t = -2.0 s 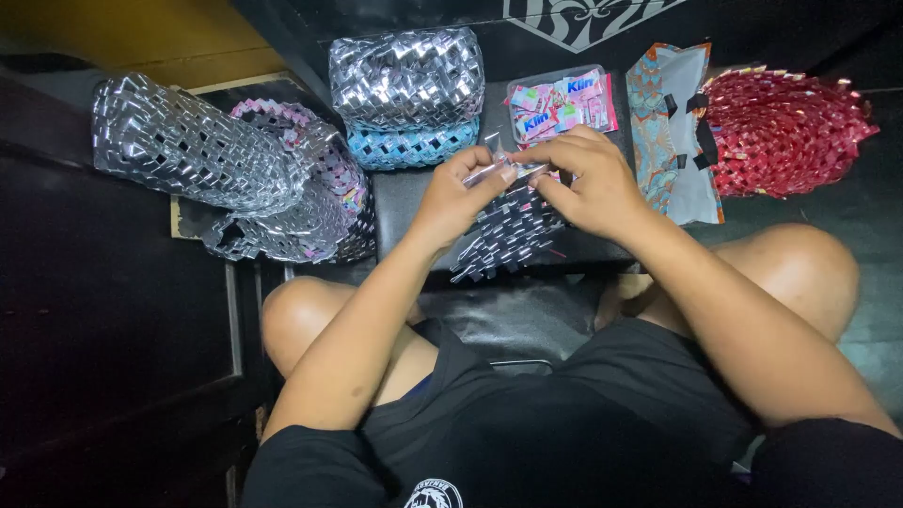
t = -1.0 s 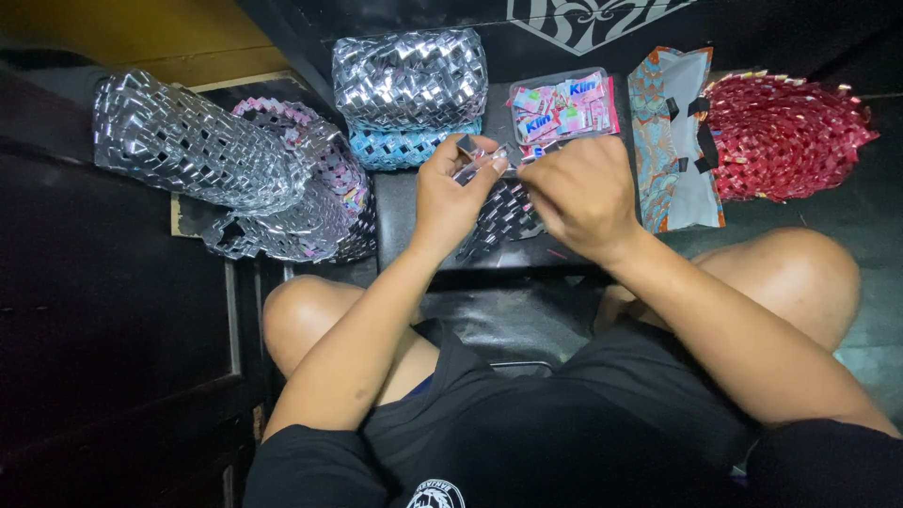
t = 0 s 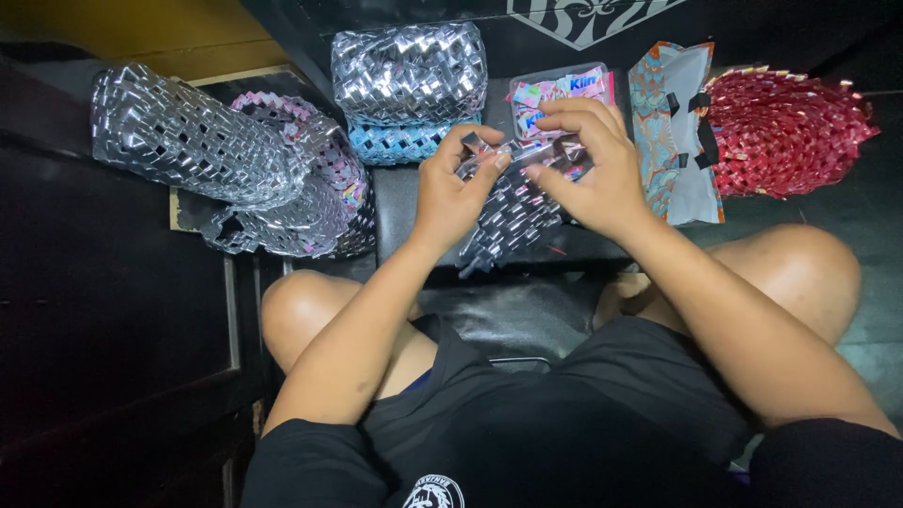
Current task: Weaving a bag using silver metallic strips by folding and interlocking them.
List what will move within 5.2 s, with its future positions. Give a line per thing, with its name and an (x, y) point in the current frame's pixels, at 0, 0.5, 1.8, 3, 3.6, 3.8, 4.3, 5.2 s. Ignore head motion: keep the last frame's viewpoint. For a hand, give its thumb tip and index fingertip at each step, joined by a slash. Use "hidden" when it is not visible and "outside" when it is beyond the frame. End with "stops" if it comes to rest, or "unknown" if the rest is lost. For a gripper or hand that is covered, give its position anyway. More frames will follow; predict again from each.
partly woven silver strip panel: (515, 202) (516, 205) (510, 207) (508, 218) (506, 223) (511, 213) (506, 215) (510, 200)
left hand: (504, 154)/(498, 136) (516, 157)/(509, 136) (501, 157)/(500, 163) (502, 177)/(495, 183) (505, 181)/(498, 182) (509, 170)/(499, 148) (504, 178)/(509, 164) (515, 175)/(500, 154)
right hand: (526, 165)/(539, 126) (525, 177)/(526, 146) (532, 165)/(528, 155) (526, 172)/(522, 170) (526, 173)/(522, 172) (530, 162)/(524, 159) (527, 176)/(522, 173) (527, 163)/(523, 153)

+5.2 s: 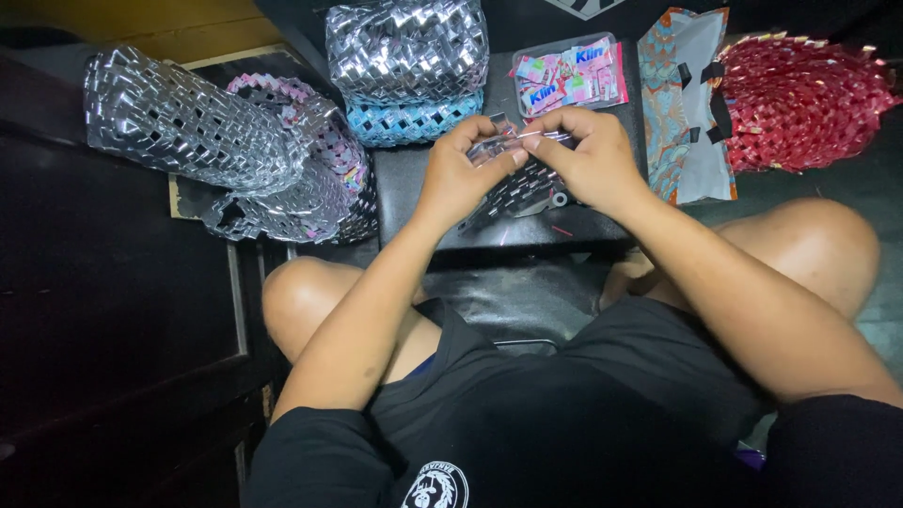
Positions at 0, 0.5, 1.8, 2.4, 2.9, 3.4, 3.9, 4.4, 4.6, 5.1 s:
partly woven silver strip panel: (514, 181) (517, 183) (505, 184) (507, 187) (507, 183) (504, 185) (497, 181) stops
left hand: (519, 154)/(503, 132) (522, 166)/(504, 124) (502, 140)/(496, 143) (513, 148)/(503, 151) (510, 145)/(489, 152) (510, 156)/(500, 147) (498, 145)/(499, 134) (486, 130)/(486, 130) stops
right hand: (531, 141)/(527, 131) (540, 124)/(540, 131) (526, 123)/(533, 131) (518, 136)/(517, 138) (517, 125)/(525, 135) (519, 128)/(521, 133) (515, 139)/(520, 109) (511, 135)/(524, 100) (513, 146)/(524, 106) (525, 116)/(533, 92)

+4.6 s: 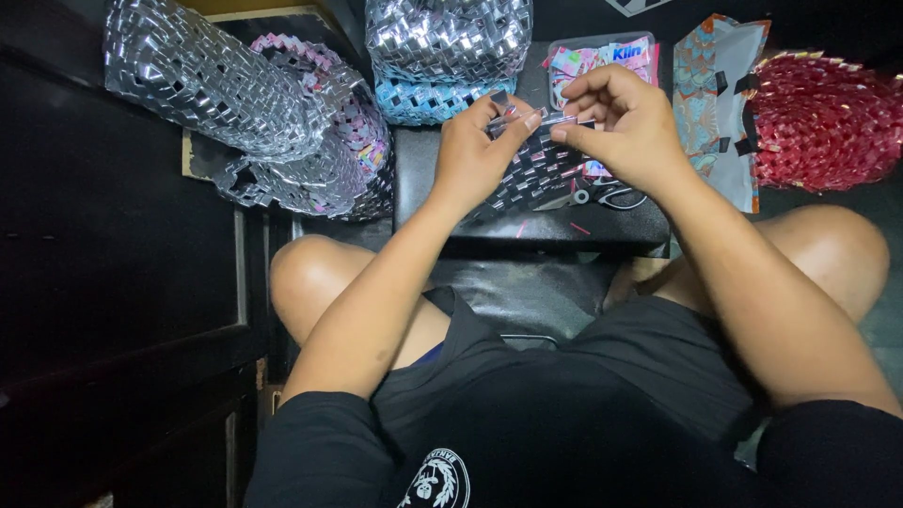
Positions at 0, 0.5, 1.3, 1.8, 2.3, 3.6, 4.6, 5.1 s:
partly woven silver strip panel: (535, 165) (532, 165) (383, 81) (383, 85) (488, 104) (561, 149) (560, 159) (554, 162)
left hand: (532, 117)/(530, 120) (529, 115)/(523, 117) (351, 33)/(346, 39) (354, 34)/(349, 36) (471, 48)/(467, 52) (537, 115)/(529, 109) (547, 120)/(541, 114) (548, 121)/(544, 116)
right hand: (555, 136)/(570, 95) (570, 106)/(583, 82) (476, 19)/(464, 12) (451, 24)/(455, 17) (570, 93)/(573, 46) (620, 88)/(612, 77) (581, 107)/(582, 84) (571, 115)/(576, 100)

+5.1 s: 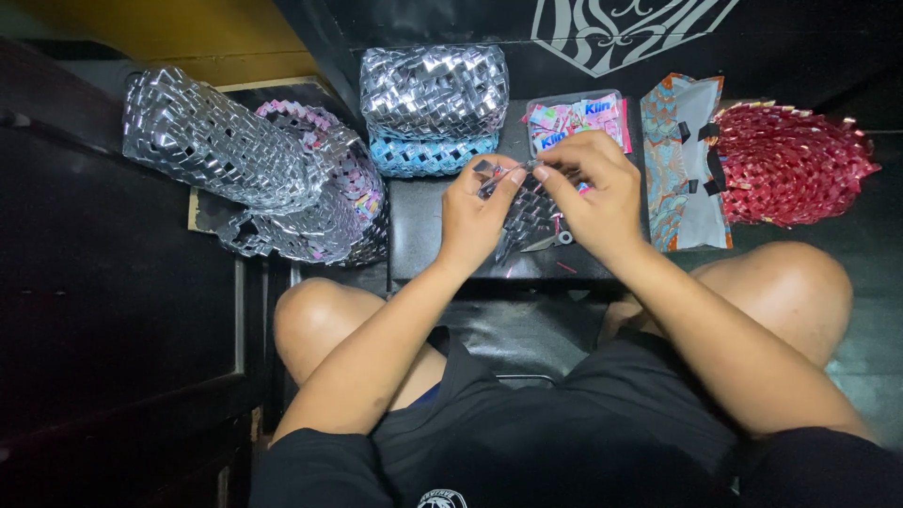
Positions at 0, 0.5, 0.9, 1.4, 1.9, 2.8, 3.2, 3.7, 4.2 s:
right hand: (537, 167)/(540, 154) (537, 164)/(539, 162) (537, 163)/(538, 165) (538, 164)/(538, 165) (530, 169)/(532, 171) (523, 172)/(529, 185) (529, 168)/(535, 181) (524, 168)/(523, 171) (530, 166)/(527, 150)

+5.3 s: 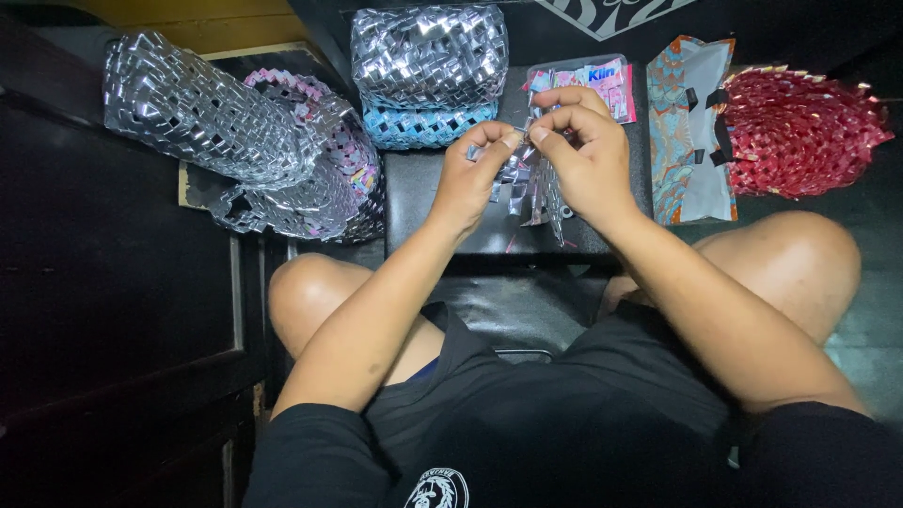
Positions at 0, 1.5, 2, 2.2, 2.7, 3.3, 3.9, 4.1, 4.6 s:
right hand: (538, 131)/(535, 138) (528, 137)/(528, 134) (536, 137)/(538, 136) (528, 144)/(534, 144) (546, 139)/(549, 124) (544, 142)/(548, 142) (534, 147)/(539, 142) stops

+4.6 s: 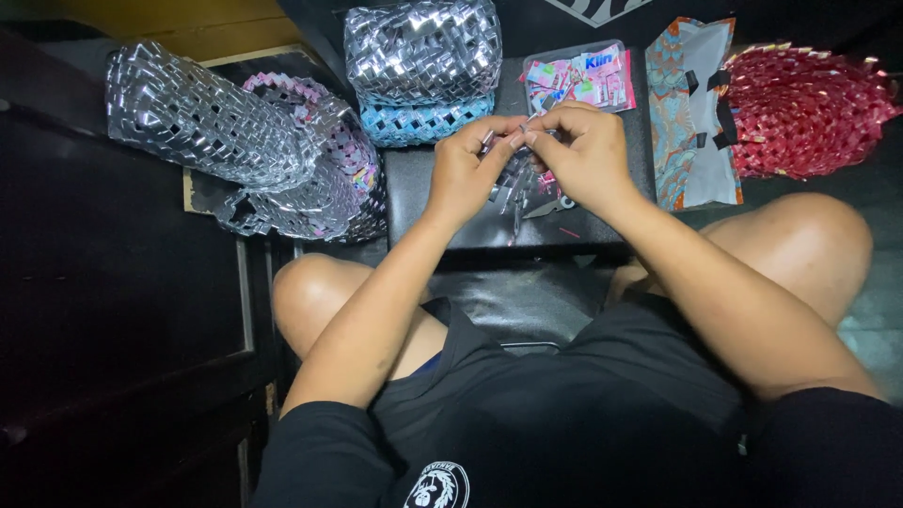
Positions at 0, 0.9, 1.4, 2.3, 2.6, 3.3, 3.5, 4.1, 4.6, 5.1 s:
partly woven silver strip panel: (519, 176) (527, 174) (524, 174) (532, 174) (528, 177) (512, 171) (511, 170) (509, 200) (527, 188) (531, 178)
left hand: (520, 132)/(522, 122) (524, 135)/(514, 137) (521, 134)/(507, 135) (518, 146)/(522, 141) (520, 146)/(519, 145) (509, 165)/(503, 164) (507, 166)/(502, 163) (511, 178)/(509, 175) (510, 156)/(507, 154) (509, 151)/(505, 152)
right hand: (537, 133)/(530, 128) (533, 126)/(542, 106) (528, 128)/(540, 118) (525, 133)/(533, 121) (530, 135)/(519, 121) (520, 168)/(538, 162) (519, 168)/(534, 160) (517, 167)/(544, 183) (528, 146)/(528, 140) (529, 145)/(529, 133)

